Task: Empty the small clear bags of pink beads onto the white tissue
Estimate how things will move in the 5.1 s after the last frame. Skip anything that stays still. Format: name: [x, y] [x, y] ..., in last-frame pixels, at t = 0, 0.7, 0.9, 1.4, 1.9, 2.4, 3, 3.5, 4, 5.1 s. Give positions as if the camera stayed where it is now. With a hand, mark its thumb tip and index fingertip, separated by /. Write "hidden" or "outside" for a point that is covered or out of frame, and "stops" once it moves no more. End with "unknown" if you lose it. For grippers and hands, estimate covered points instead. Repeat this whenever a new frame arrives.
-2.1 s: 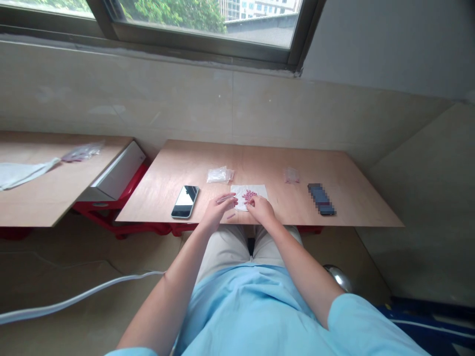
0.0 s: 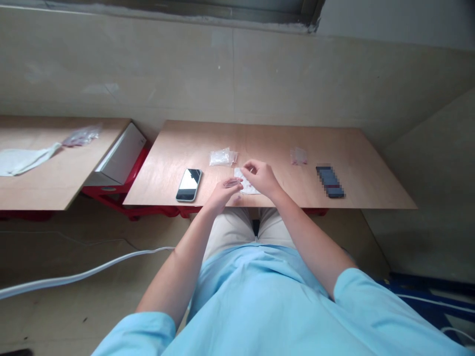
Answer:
small clear plastic bag: [234, 193] [236, 197] [237, 197] [234, 198] [234, 199] [233, 199] [231, 202] [235, 200] [236, 200] [249, 199]
right hand: [243, 170]/[243, 172] [243, 198]/[240, 198] [241, 198]/[240, 199] [238, 201]/[236, 201] [236, 200]/[236, 201] [240, 202]/[234, 200] [232, 205]/[229, 207] [246, 199]/[243, 199] [243, 202]/[241, 200] [262, 203]/[261, 202]

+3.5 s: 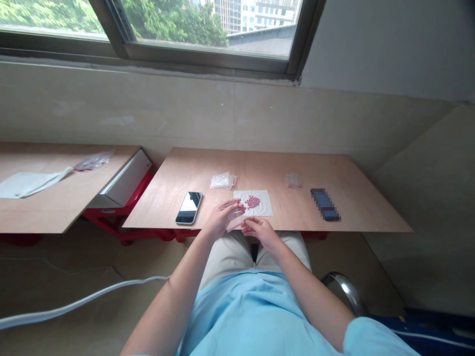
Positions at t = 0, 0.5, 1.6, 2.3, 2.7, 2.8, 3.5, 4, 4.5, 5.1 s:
small clear plastic bag: [236, 222] [236, 223] [250, 222] [260, 231] [262, 234] [262, 234] [259, 238] [258, 236] [254, 228] [256, 219]
left hand: [238, 206]/[240, 201] [238, 205]/[240, 201] [246, 210]/[245, 208] [256, 226]/[256, 227] [260, 230]/[259, 232] [260, 230]/[260, 232] [259, 230]/[259, 233] [255, 224]/[255, 226] [246, 215]/[246, 216] [243, 211]/[241, 208]
right hand: [246, 222]/[244, 222] [243, 225]/[242, 223] [261, 225]/[260, 225] [265, 227]/[264, 228] [264, 230]/[262, 231] [264, 231]/[262, 232] [262, 232]/[262, 235] [258, 230]/[265, 236] [260, 230]/[267, 238] [266, 213]/[266, 214]

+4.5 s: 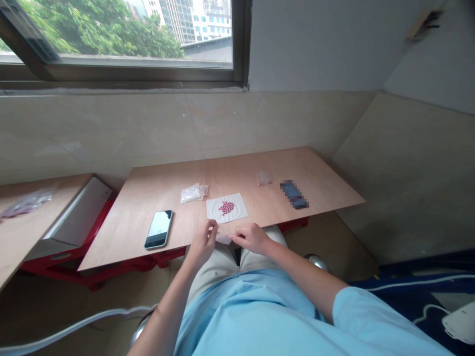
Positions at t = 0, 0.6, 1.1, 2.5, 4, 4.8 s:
small clear plastic bag: [224, 237] [225, 228] [261, 177] [256, 173] stops
left hand: [215, 226]/[216, 227] [210, 223]/[210, 220] [215, 227]/[216, 228] [197, 195]/[195, 182] [230, 247]/[235, 229] [232, 252]/[236, 245]
right hand: [231, 238]/[241, 243] [235, 220]/[236, 220] [267, 183]/[268, 182] [251, 217]/[247, 215] [233, 250]/[221, 247] [234, 263]/[231, 259]

